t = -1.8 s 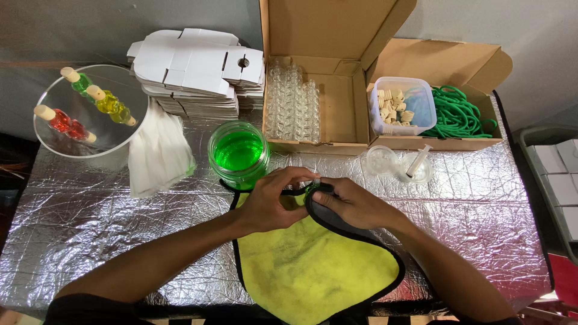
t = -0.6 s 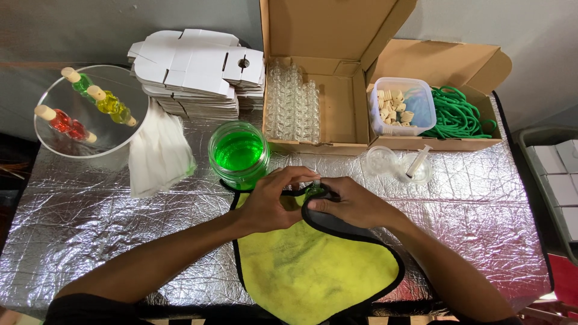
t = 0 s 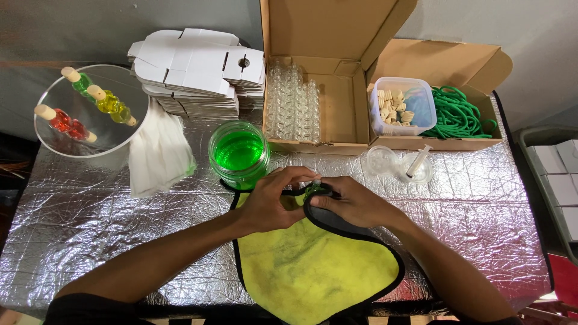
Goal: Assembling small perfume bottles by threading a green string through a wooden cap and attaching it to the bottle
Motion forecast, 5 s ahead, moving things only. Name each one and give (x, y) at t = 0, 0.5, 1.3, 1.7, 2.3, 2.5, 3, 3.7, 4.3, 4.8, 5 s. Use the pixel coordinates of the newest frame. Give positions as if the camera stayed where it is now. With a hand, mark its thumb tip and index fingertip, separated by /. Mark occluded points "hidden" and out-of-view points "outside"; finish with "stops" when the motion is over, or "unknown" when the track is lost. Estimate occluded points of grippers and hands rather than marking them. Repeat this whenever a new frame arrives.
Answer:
left hand: (317, 199)/(316, 174) (315, 203)/(315, 175) (319, 207)/(316, 171) (320, 208)/(315, 172) (318, 202)/(314, 171) (319, 206)/(316, 173) (307, 200)/(312, 171) (307, 196)/(314, 172) (319, 204)/(319, 174) (326, 219)/(326, 170) (327, 219)/(328, 171)
right hand: (309, 195)/(308, 204) (311, 184)/(330, 211) (313, 179)/(327, 204) (307, 206)/(307, 205) (307, 191)/(318, 205) (307, 207)/(317, 208) (305, 198)/(328, 206) (305, 194)/(322, 204) (311, 199)/(304, 187) (312, 181)/(313, 193) (309, 176)/(316, 193)

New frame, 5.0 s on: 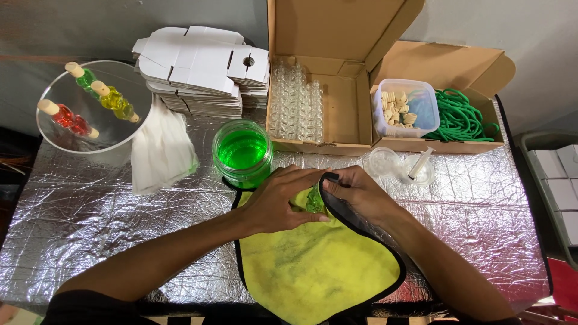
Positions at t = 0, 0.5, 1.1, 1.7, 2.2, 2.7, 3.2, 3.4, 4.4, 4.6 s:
small glass bottle of green perfume: (314, 199) (309, 199) (308, 196) (299, 200) (298, 201) (298, 201) (299, 201) (299, 201) (299, 204) (297, 205)
left hand: (330, 219)/(332, 171) (324, 216)/(326, 176) (321, 209)/(323, 177) (311, 206)/(323, 178) (316, 210)/(323, 179) (310, 210)/(322, 179) (320, 212)/(324, 179) (318, 212)/(324, 180) (318, 211)/(323, 180) (311, 210)/(322, 181)
right hand: (312, 176)/(319, 193) (315, 194)/(312, 199) (310, 208)/(316, 211) (305, 208)/(324, 214) (308, 203)/(326, 213) (307, 208)/(322, 215) (313, 191)/(330, 211) (311, 194)/(329, 210) (307, 201)/(318, 215) (302, 209)/(309, 215)

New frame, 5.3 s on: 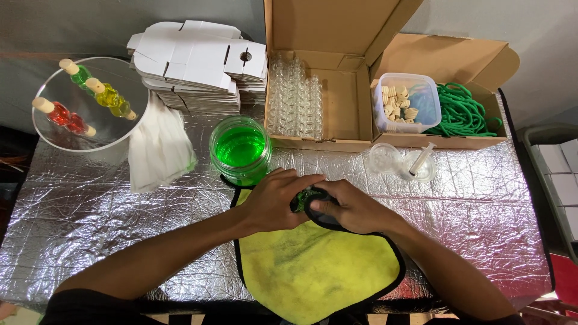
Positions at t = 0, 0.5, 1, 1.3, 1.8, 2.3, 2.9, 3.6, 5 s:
small glass bottle of green perfume: (303, 200) (300, 203) (300, 203) (301, 206) (305, 207) (303, 198) hidden hidden (305, 185)
left hand: (312, 205)/(322, 177) (314, 209)/(322, 177) (322, 212)/(323, 166) (323, 219)/(326, 172) (321, 222)/(332, 175) (322, 208)/(328, 170) (313, 199)/(322, 182) (314, 196)/(325, 178) (295, 167)/(308, 170)
right hand: (315, 204)/(304, 203) (312, 195)/(320, 211) (307, 200)/(318, 212) (312, 208)/(307, 213) (304, 217)/(292, 195) (314, 196)/(309, 195) (302, 206)/(305, 196) (303, 201)/(302, 191) (303, 201)/(314, 185)

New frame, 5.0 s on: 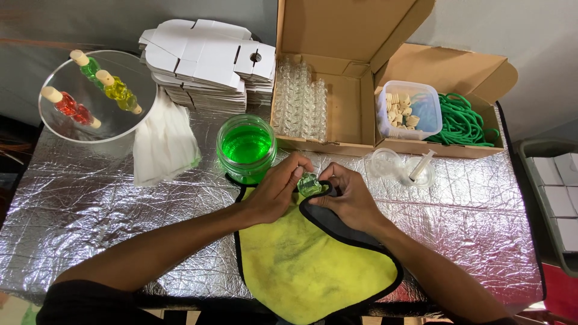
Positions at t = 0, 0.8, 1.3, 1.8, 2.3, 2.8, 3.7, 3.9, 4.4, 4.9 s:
left hand: (299, 166)/(312, 170) (299, 167)/(311, 172) (300, 166)/(311, 174) (300, 167)/(313, 171) (309, 175)/(318, 179) (305, 177)/(312, 171) stops
right hand: (306, 200)/(317, 186) (309, 194)/(317, 184) (307, 197)/(316, 187) (319, 181)/(318, 182) (305, 203)/(314, 177) (318, 173)/(317, 170) (308, 204)/(312, 177) (307, 201)/(311, 179) (307, 196)/(312, 179) (318, 183)/(313, 180)

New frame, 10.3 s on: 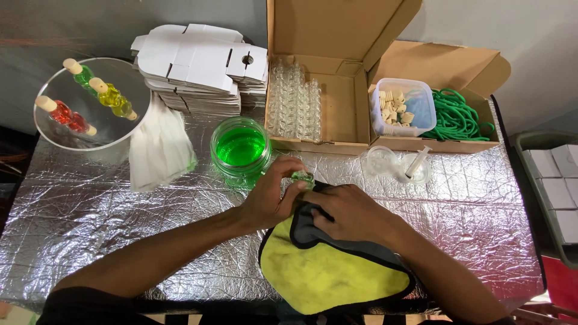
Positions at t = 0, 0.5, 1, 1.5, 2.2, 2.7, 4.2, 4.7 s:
yellow and grey cloth with black trim: (332, 255) (337, 238) (336, 256) (371, 260) (444, 243) (462, 238) (496, 242) (496, 242)
left hand: (303, 180)/(302, 166) (304, 185)/(311, 173) (307, 179)/(311, 164) (308, 180)/(313, 170) (301, 186)/(313, 174) (304, 189)/(310, 160) (309, 187)/(307, 163) (313, 195)/(312, 176)
right hand: (313, 211)/(312, 209) (327, 187)/(319, 170) (309, 219)/(298, 203) (361, 232)/(353, 234) (441, 216)/(435, 227) (480, 196)/(447, 191) (395, 110)/(395, 102) (380, 116)/(387, 103)

